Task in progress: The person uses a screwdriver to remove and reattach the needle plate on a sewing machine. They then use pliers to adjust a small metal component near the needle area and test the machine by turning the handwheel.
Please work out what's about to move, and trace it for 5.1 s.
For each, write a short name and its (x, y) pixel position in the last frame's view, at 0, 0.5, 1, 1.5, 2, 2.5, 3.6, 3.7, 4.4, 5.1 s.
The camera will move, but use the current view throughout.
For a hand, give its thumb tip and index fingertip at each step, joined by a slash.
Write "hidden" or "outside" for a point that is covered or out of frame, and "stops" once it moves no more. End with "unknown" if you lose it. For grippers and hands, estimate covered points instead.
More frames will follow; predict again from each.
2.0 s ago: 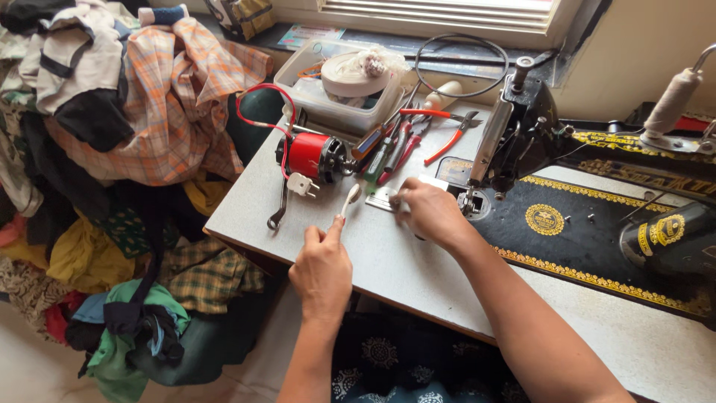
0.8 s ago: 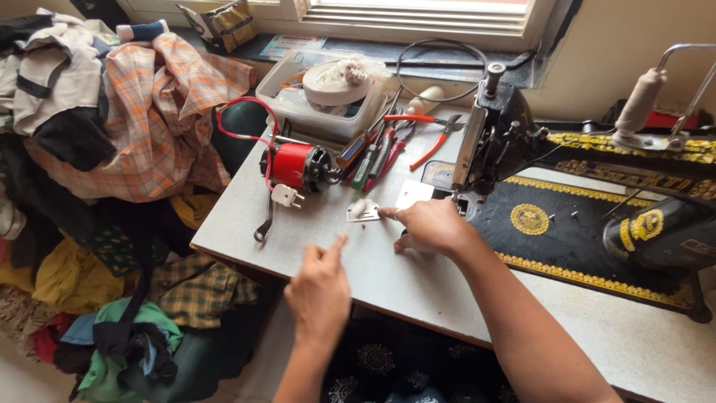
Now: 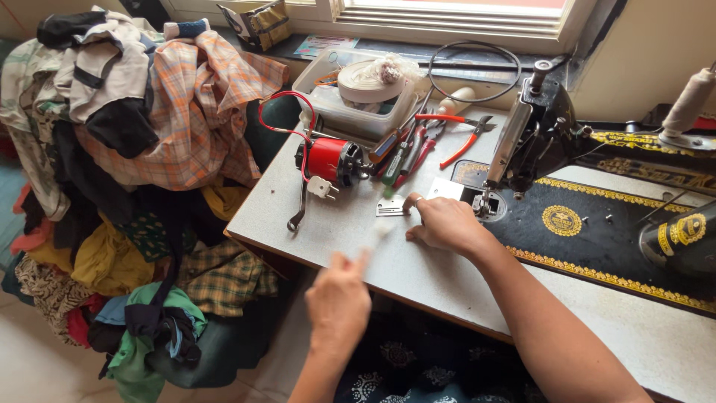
red and white toothbrush: (368, 249) (386, 233) (263, 225) (229, 247) (383, 256) (418, 258) (442, 223) (422, 203) (431, 187) (440, 172)
semicircular metal needle plate: (390, 206) (387, 208) (394, 207) (389, 206) (387, 224) (358, 194) stops
left hand: (350, 270)/(358, 250) (378, 255)/(385, 232) (260, 242)/(264, 225) (230, 264)/(228, 249) (370, 283)/(375, 259) (400, 285)/(408, 266) (432, 240)/(438, 224) (414, 222)/(417, 208) (459, 187)/(469, 180) (430, 187)/(433, 175)
right hand: (405, 236)/(409, 208) (406, 239)/(404, 200) (394, 243)/(381, 211) (393, 239)/(391, 211) (434, 232)/(434, 229) (521, 202)/(528, 203) (516, 211)/(528, 208) (516, 216)/(530, 212) (526, 212)/(542, 193) (536, 182)/(531, 188)

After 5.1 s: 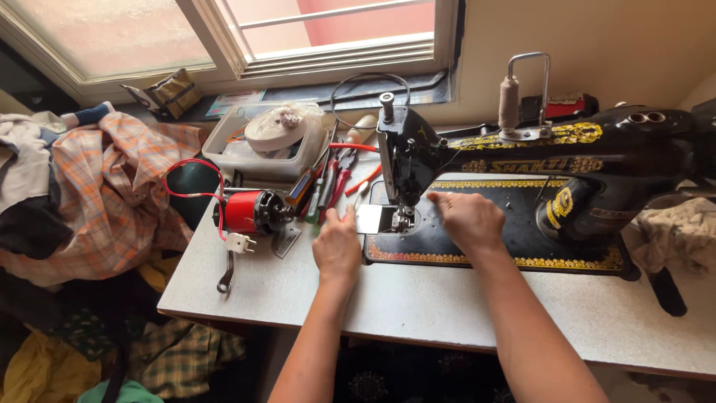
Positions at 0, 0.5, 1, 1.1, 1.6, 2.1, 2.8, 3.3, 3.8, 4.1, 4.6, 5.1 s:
red and white toothbrush: (354, 205) (356, 228) (358, 223) (361, 233) (398, 269) (441, 254) (445, 201) (472, 217) (458, 231) (518, 260) (475, 266) (322, 251)
left hand: (347, 221)/(349, 209) (347, 251)/(346, 240) (348, 248)/(349, 227) (351, 257)/(352, 233) (390, 294)/(391, 264) (428, 281)/(436, 257) (446, 220)/(439, 216) (456, 228)/(462, 214) (449, 260)/(454, 232) (500, 288)/(508, 258) (457, 289)/(466, 262) (323, 283)/(318, 259)
right hand: (433, 196)/(435, 201) (441, 196)/(439, 199) (439, 196)/(445, 206) (441, 195)/(448, 207) (436, 204)/(444, 207) (504, 208)/(490, 198) (502, 211)/(494, 216) (516, 197)/(510, 196) (574, 270)/(559, 257) (610, 285)/(600, 279) (561, 226)/(561, 221) (491, 154)/(481, 144)

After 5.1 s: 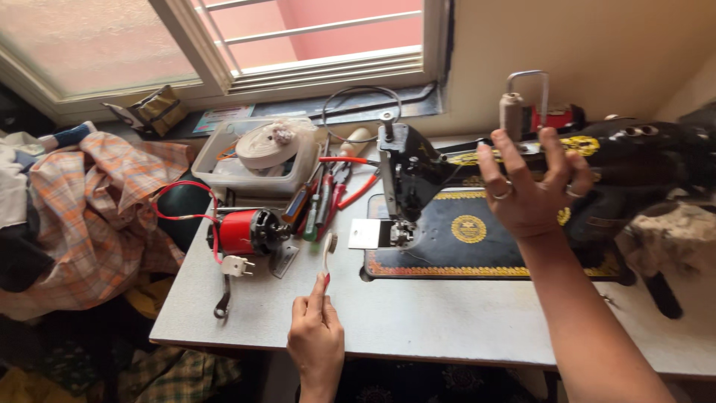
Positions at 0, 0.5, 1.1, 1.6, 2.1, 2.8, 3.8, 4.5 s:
red and white toothbrush: (326, 266) (328, 271) (355, 238) (362, 237) (372, 233) (357, 235) (378, 269) (369, 241)
black and gold sewing machine: (537, 179) (528, 171) (521, 139) (515, 119) (517, 117) (516, 119) (512, 117) (508, 116)
left hand: (328, 300)/(321, 275) (328, 305)/(323, 279) (356, 241)/(358, 230) (357, 258)/(359, 238) (373, 238)/(374, 221) (356, 267)/(354, 244) (380, 297)/(381, 272) (376, 270)/(369, 247)
right hand: (494, 160)/(486, 151) (489, 140)/(482, 133) (473, 126)/(472, 97) (470, 108)/(474, 82) (464, 108)/(468, 73) (464, 108)/(468, 75) (486, 86)/(459, 58) (495, 85)/(457, 61)

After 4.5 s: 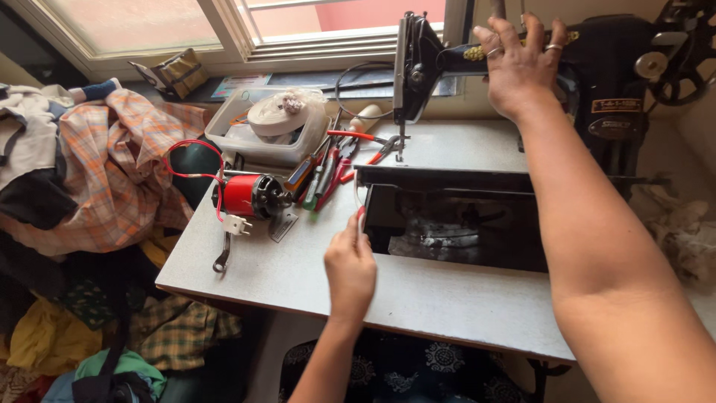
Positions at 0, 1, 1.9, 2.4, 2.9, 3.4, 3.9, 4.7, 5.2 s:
red and white toothbrush: (360, 209) (383, 225) (353, 200) (327, 212) (369, 221) (371, 219) (395, 205) (349, 203) (356, 206)
left hand: (364, 239)/(361, 216) (384, 231)/(391, 211) (385, 188)/(371, 187) (346, 201)/(351, 202) (368, 223)/(373, 217) (365, 229)/(365, 232) (391, 204)/(397, 197) (357, 217)/(356, 201) (357, 223)/(356, 201)
right hand: (512, 60)/(475, 31) (510, 57)/(475, 28) (508, 62)/(477, 34) (507, 69)/(476, 34) (499, 70)/(476, 33) (507, 66)/(477, 39) (508, 66)/(476, 36) (507, 64)/(475, 38) (512, 73)/(479, 43)

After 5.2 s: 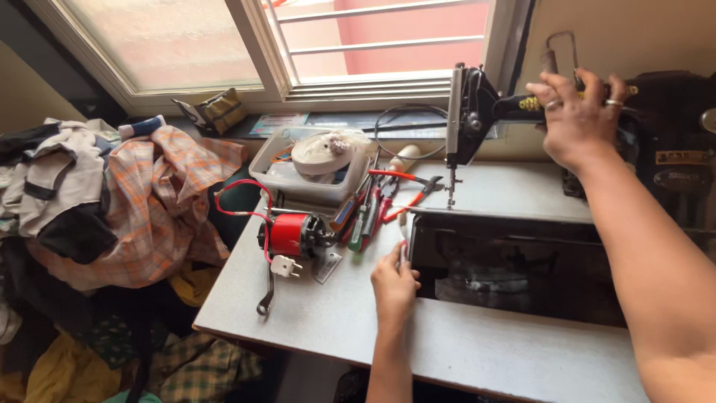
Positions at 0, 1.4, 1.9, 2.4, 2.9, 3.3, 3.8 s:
red and white toothbrush: (403, 246) (411, 243) (408, 249) (413, 236) (407, 242) (407, 250) (386, 239)
left hand: (404, 264)/(401, 241) (416, 252)/(406, 235) (413, 261)/(413, 239) (413, 253)/(415, 235) (408, 251)/(404, 236) (402, 264)/(400, 247) (385, 244)/(386, 232)
right hand: (562, 117)/(528, 89) (560, 108)/(533, 88) (558, 112)/(534, 91) (548, 116)/(533, 94) (549, 115)/(530, 87) (546, 118)/(533, 93) (539, 116)/(534, 90)

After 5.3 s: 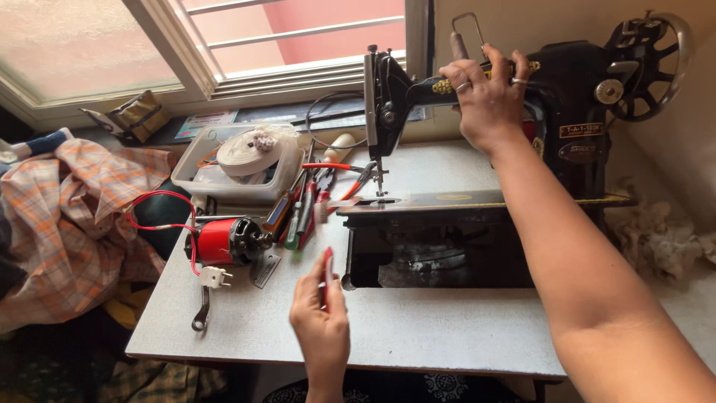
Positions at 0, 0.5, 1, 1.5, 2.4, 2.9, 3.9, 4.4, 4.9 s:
red and white toothbrush: (327, 253) (312, 274) (319, 282) (360, 267) (349, 237) (329, 246) (329, 300) (404, 261) (432, 253)
black and gold sewing machine: (498, 121) (503, 143) (512, 184) stops
left hand: (338, 288)/(329, 256) (328, 304)/(317, 279) (331, 310)/(318, 285) (360, 290)/(357, 274) (336, 259)/(346, 244) (308, 258)/(320, 252) (325, 336)/(319, 311) (407, 309)/(395, 273) (391, 374)/(395, 369)
right hand: (475, 90)/(444, 70) (477, 113)/(455, 103) (488, 165)/(462, 153) (458, 206)/(443, 196) (430, 232)/(420, 234) (432, 230)/(421, 233) (431, 237)/(419, 239) (413, 266)/(413, 277) (428, 247)/(421, 255)

